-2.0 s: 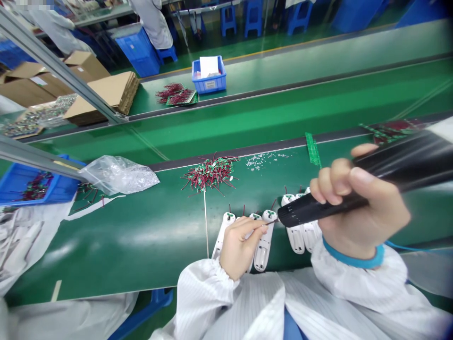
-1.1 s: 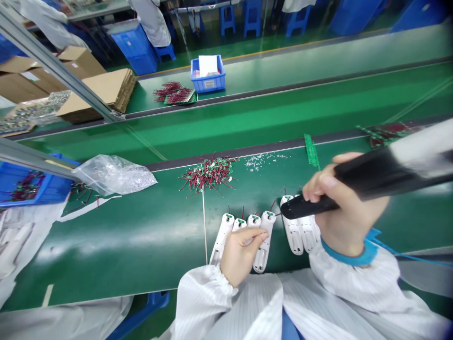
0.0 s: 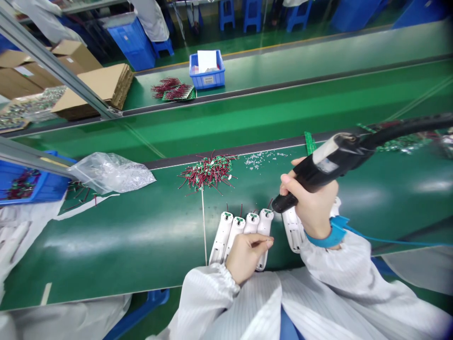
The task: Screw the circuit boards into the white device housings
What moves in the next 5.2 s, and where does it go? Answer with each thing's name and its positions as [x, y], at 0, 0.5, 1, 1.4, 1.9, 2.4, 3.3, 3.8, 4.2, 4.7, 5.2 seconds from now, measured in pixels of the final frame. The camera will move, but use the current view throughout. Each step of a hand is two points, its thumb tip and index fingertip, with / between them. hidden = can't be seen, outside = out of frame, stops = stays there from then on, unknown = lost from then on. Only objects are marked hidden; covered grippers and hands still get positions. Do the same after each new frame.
black electric screwdriver: [320, 170] [319, 169] [311, 168] [328, 166] [360, 173] [357, 173] [311, 164] [300, 163] [353, 167] [358, 171] [359, 172]
left hand: [273, 242]/[277, 241] [272, 240]/[275, 241] [273, 240]/[276, 241] [270, 238]/[274, 241] [269, 234]/[273, 234] [270, 233]/[273, 236] [272, 240]/[274, 244] [271, 238]/[273, 240] [266, 234]/[270, 237] [267, 233]/[271, 234] [266, 232]/[271, 234]
right hand: [281, 175]/[291, 166] [280, 175]/[290, 164] [275, 174]/[285, 167] [286, 174]/[296, 159] [306, 187]/[315, 168] [306, 187]/[316, 168] [278, 168]/[289, 159] [270, 169]/[278, 159] [301, 183]/[311, 164] [300, 187]/[311, 169] [301, 188]/[312, 171]

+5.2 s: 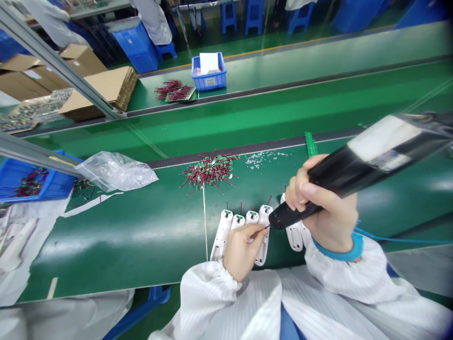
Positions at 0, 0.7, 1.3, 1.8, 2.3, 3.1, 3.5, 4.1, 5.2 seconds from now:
black electric screwdriver: [355, 168] [375, 151] [330, 147] [323, 148] [396, 144] [361, 161] [335, 163] [335, 172] [292, 168]
left hand: [266, 230]/[272, 232] [273, 232]/[279, 234] [294, 244]/[296, 248] [294, 244]/[296, 248] [280, 224]/[284, 225] [269, 227]/[271, 225] [260, 225]/[267, 220] [262, 230]/[261, 231] [260, 235]/[265, 236]
right hand: [300, 184]/[310, 168] [324, 159]/[342, 145] [298, 153]/[309, 143] [291, 154]/[301, 146] [336, 159]/[350, 140] [316, 174]/[325, 154] [289, 182]/[299, 163] [300, 179]/[314, 161] [260, 177]/[269, 166]

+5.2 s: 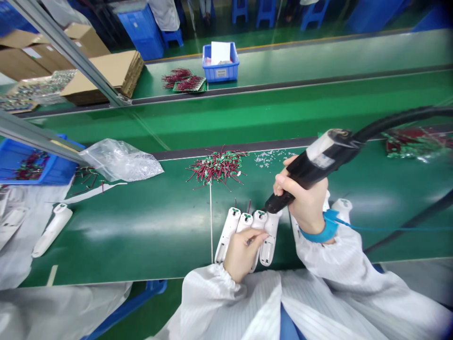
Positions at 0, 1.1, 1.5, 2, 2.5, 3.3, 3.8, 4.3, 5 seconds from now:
black electric screwdriver: [311, 168] [340, 166] [306, 165] [294, 164] [318, 140] [382, 155] [379, 161] [377, 164] [378, 170]
white device housing: [227, 234] [227, 234] [227, 234] [227, 234] [229, 228] [237, 241] stops
white device housing: [241, 235] [241, 235] [241, 235] [241, 235] [241, 243] [250, 243] stops
left hand: [267, 234]/[271, 236] [267, 229]/[272, 230] [264, 237]/[270, 239] [263, 235]/[269, 239] [236, 230]/[226, 217] [252, 219]/[250, 203] [260, 218]/[264, 219] [258, 217]/[261, 216] [259, 212]/[260, 220]
right hand: [276, 176]/[286, 165] [300, 180]/[306, 164] [269, 173]/[279, 160] [260, 175]/[268, 164] [287, 142]/[303, 130] [343, 155]/[349, 142] [339, 166]/[348, 146] [342, 167]/[351, 146] [348, 171]/[358, 149]

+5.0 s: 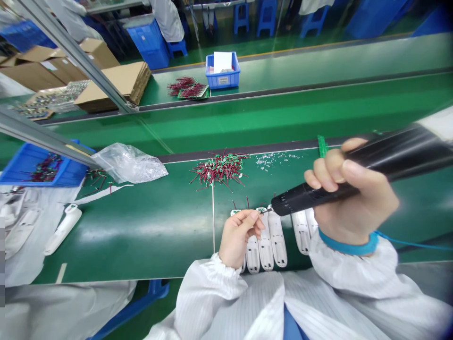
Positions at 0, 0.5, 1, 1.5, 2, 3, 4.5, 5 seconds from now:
black electric screwdriver: [368, 167] [366, 168] [295, 164] [285, 163] [280, 163] [288, 162] [279, 163] [273, 162]
left hand: [260, 212]/[261, 220] [260, 212]/[263, 218] [256, 230]/[256, 233] [254, 229]/[259, 231] [255, 230]/[261, 232] [257, 236]/[262, 239] [261, 243]/[267, 244] [260, 242]/[266, 243]
right hand: [341, 169]/[350, 149] [326, 174]/[338, 154] [259, 174]/[267, 163] [253, 174]/[260, 164] [250, 173]/[257, 164] [255, 173]/[262, 162] [248, 174]/[255, 164] [244, 175]/[250, 164]

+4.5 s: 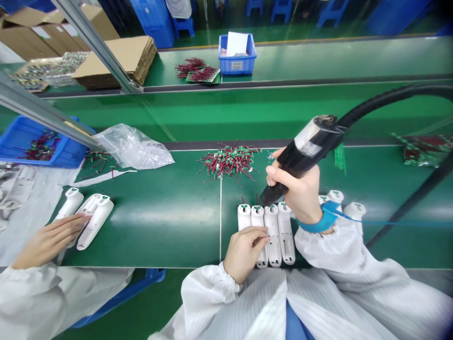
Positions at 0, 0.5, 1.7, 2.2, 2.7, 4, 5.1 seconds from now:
black electric screwdriver: [303, 158] [296, 156] [300, 156] [296, 153] [274, 150] [276, 151] [329, 130]
white device housing: [244, 231] [244, 231] [244, 231] [244, 231] [244, 231] [244, 233] [254, 235]
left hand: [267, 239]/[273, 240] [266, 238]/[273, 239] [263, 230]/[269, 241] [262, 230]/[269, 234] [261, 229]/[268, 232] [244, 218]/[244, 207] [254, 219]/[253, 206]
right hand: [266, 167]/[274, 157] [262, 168]/[268, 157] [260, 167]/[268, 156] [258, 165]/[266, 155] [244, 163]/[251, 154] [242, 163]/[250, 153] [300, 129]/[317, 122]

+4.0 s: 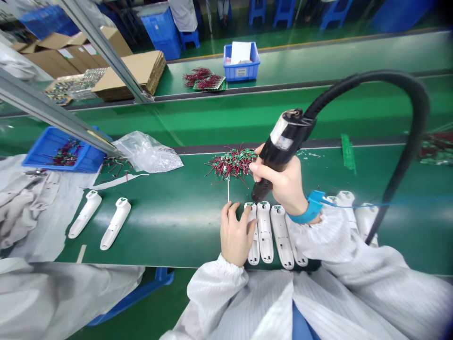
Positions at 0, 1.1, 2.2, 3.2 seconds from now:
black electric screwdriver: [282, 151] [335, 130] [408, 146] [341, 154]
white device housing: [252, 234] [263, 236] [272, 238] [270, 239]
white device housing: [265, 232] [274, 233] [284, 235] [284, 235]
white device housing: [282, 237] [289, 237] [298, 238] [298, 238]
white device housing: [297, 237] [303, 235] [315, 236] [315, 236]
left hand: [252, 219]/[251, 208] [261, 221]/[260, 208] [267, 202]/[270, 205] [266, 212]/[263, 202]
right hand: [249, 164]/[256, 154] [306, 130]/[323, 122] [353, 154]/[366, 134] [287, 169]/[299, 153]

